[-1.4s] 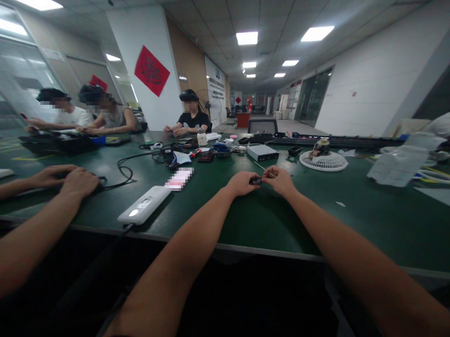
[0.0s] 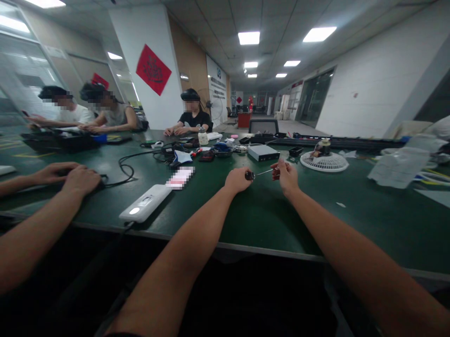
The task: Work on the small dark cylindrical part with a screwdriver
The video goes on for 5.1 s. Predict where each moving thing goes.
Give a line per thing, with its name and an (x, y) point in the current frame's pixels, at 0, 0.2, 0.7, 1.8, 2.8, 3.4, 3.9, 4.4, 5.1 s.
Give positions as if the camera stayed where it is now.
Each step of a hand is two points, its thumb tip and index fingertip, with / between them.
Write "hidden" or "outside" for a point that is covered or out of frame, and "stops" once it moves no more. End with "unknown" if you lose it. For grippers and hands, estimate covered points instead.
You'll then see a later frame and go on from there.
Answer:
right hand: (279, 157)/(271, 168) (274, 160)/(269, 168) (271, 161)/(267, 169) stops

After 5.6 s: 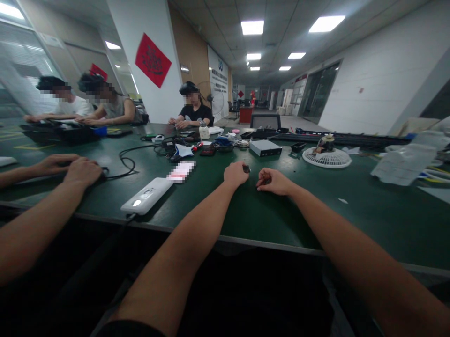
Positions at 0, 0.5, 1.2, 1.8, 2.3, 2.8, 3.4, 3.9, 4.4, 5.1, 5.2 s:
small dark cylindrical part: (246, 168) (247, 169) (255, 174) (255, 175) (257, 177) (248, 169) (251, 170) stops
small red-handled screwdriver: (265, 176) (267, 173) (274, 164) (273, 168) (272, 168) stops
small round metal cap: (258, 188) (260, 187) (263, 173) (261, 176) (262, 178) hidden hidden hidden hidden hidden hidden
left hand: (247, 172)/(246, 168) (248, 173)/(247, 168) (259, 181)/(260, 175) (258, 181)/(262, 176) (260, 183)/(263, 177) (250, 175)/(251, 168) (253, 176)/(253, 169) stops
right hand: (258, 191)/(260, 180) (260, 189)/(263, 178) (262, 175)/(270, 169) (261, 178)/(268, 173) (262, 178)/(267, 174) (273, 156)/(268, 161) (275, 154)/(268, 165) (272, 155)/(267, 166) (272, 154)/(267, 165) (275, 153)/(268, 165) (276, 152)/(268, 165)

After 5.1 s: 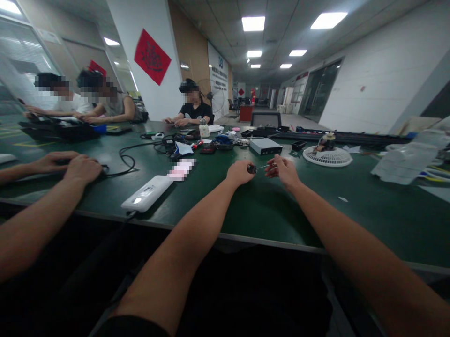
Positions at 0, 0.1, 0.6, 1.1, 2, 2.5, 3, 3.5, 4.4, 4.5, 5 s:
small dark cylindrical part: (252, 168) (252, 169) (252, 169) (252, 169) (252, 170) (253, 170) (251, 169) (251, 169) (252, 170) (254, 172) (259, 175)
small round metal cap: hidden hidden hidden hidden hidden hidden (269, 186) (263, 182) (267, 179) (266, 176) (266, 174)
left hand: (254, 174)/(254, 168) (254, 174)/(254, 167) (254, 175)/(254, 168) (254, 175)/(254, 168) (255, 177)/(255, 169) (254, 177)/(255, 170) (253, 175)/(253, 168) (252, 175)/(253, 168) (254, 176)/(255, 169) (256, 177)/(257, 170) (262, 182)/(264, 174)
right hand: (275, 151)/(268, 163) (276, 150)/(269, 163) (273, 151)/(268, 163) (274, 151)/(269, 164) (271, 153)/(267, 165) (274, 151)/(270, 165) (269, 159)/(269, 164) (263, 182)/(265, 178) (267, 182)/(268, 174) (267, 178)/(270, 171) (266, 176)/(270, 169)

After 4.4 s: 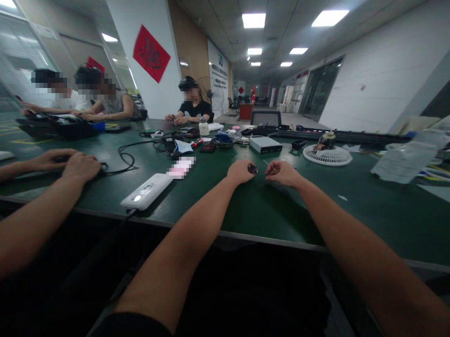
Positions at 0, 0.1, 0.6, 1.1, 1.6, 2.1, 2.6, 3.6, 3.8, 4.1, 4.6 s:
small dark cylindrical part: (252, 168) (254, 170) (259, 174) (258, 172) (250, 164) (252, 165) stops
left hand: (254, 174)/(254, 168) (256, 176)/(257, 169) (262, 181)/(264, 173) (262, 178)/(264, 172) (253, 170)/(252, 164) (255, 171)/(254, 165) stops
right hand: (267, 180)/(268, 173) (267, 176)/(270, 170) (266, 174)/(270, 168) (265, 172)/(269, 169) (267, 160)/(274, 163) (268, 162)/(272, 165) (268, 159)/(273, 164) stops

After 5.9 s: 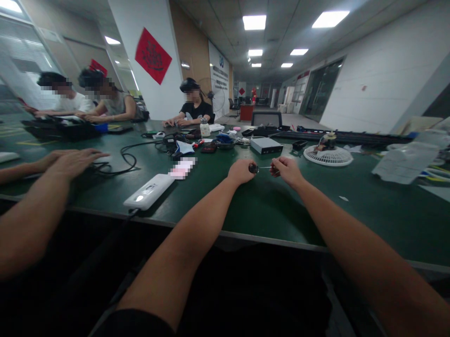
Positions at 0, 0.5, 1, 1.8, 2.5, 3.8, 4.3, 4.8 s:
small round metal cap: hidden hidden hidden (262, 183) (261, 178) (264, 173) hidden hidden
left hand: (254, 174)/(256, 167) (254, 174)/(256, 167) (254, 175)/(257, 167) (255, 173)/(255, 165) (258, 176)/(260, 169) (262, 180)/(265, 172) (257, 173)/(255, 166) (258, 174)/(257, 167)
right hand: (269, 157)/(272, 165) (268, 157)/(271, 167) (268, 159)/(270, 167) (270, 159)/(272, 162) (261, 180)/(263, 175) (264, 173)/(270, 169) (279, 149)/(271, 162) (273, 153)/(270, 164)

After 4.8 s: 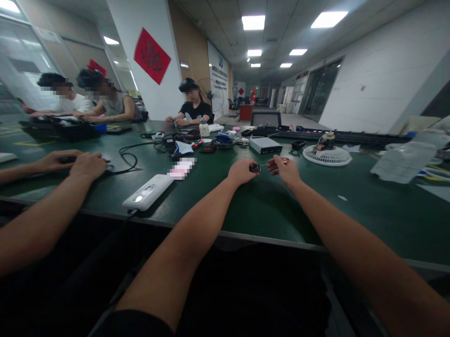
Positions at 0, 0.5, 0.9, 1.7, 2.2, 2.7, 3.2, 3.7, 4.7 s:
right hand: (272, 153)/(269, 164) (272, 153)/(269, 164) (270, 154)/(268, 164) (269, 155)/(268, 165) (270, 156)/(268, 165) (267, 158)/(268, 167) (264, 167)/(266, 168) (264, 179)/(268, 172) (268, 162)/(268, 162)

